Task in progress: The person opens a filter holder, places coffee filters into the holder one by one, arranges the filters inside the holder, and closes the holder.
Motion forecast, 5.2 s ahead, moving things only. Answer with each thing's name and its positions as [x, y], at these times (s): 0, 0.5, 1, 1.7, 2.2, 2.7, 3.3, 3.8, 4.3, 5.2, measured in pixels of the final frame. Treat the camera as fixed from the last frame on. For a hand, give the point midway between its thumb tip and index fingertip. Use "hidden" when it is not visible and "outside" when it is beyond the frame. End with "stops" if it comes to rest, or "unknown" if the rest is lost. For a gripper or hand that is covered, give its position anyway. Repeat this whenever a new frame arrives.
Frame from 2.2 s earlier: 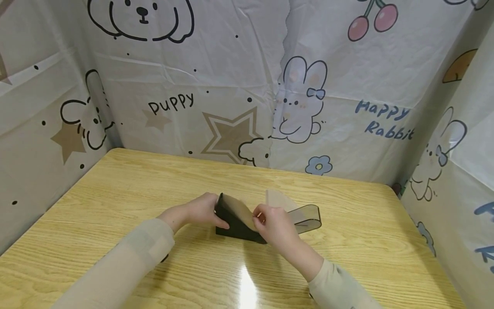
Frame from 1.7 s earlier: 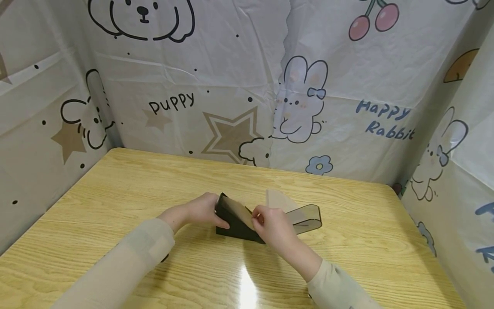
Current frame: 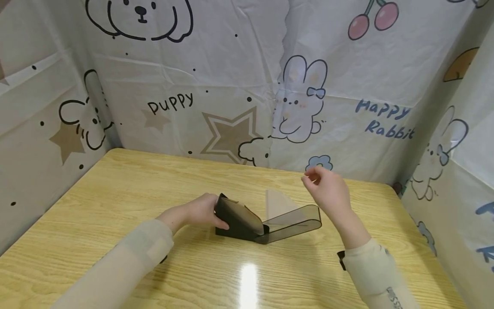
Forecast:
brown paper coffee filter: [280, 206] [280, 206] [278, 205] [283, 203] [287, 199] [291, 190] [296, 182] [295, 176] [295, 173] [281, 176]
right hand: [296, 177] [292, 199] [286, 206] [289, 212] [296, 203] [297, 192] [303, 181] [304, 176] [304, 174] [291, 180]

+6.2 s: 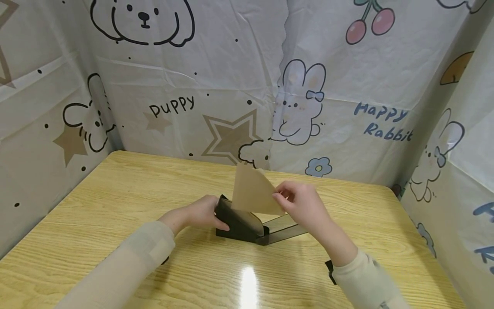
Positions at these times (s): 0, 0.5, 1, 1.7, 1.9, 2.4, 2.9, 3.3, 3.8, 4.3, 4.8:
brown paper coffee filter: [254, 192] [248, 197] [244, 204] [240, 209] [240, 211] [240, 214] [241, 215] hidden hidden hidden hidden
right hand: [267, 195] [261, 201] [255, 207] [250, 216] [250, 218] [249, 222] [251, 222] [274, 206] [290, 217] [278, 203] [278, 198]

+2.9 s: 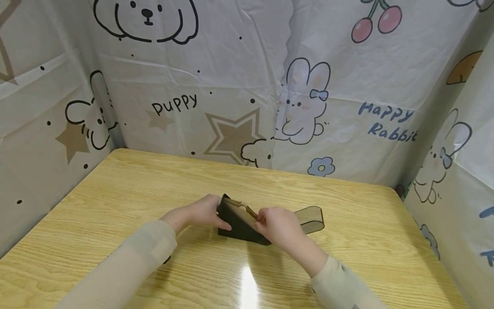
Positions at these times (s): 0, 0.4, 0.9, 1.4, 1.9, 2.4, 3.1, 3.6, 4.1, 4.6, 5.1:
dark filter holder with translucent hinged lid: [242, 227] [243, 226] [243, 226] [242, 226] [248, 223] [250, 222] [253, 219] [256, 217] stops
left hand: [229, 221] [228, 223] [228, 223] [229, 222] [236, 218] [234, 214] [238, 211] stops
right hand: [254, 222] [277, 206] [293, 217] [281, 202] [281, 198] [283, 198] [274, 195] [271, 206] [266, 210] [264, 211] [262, 213]

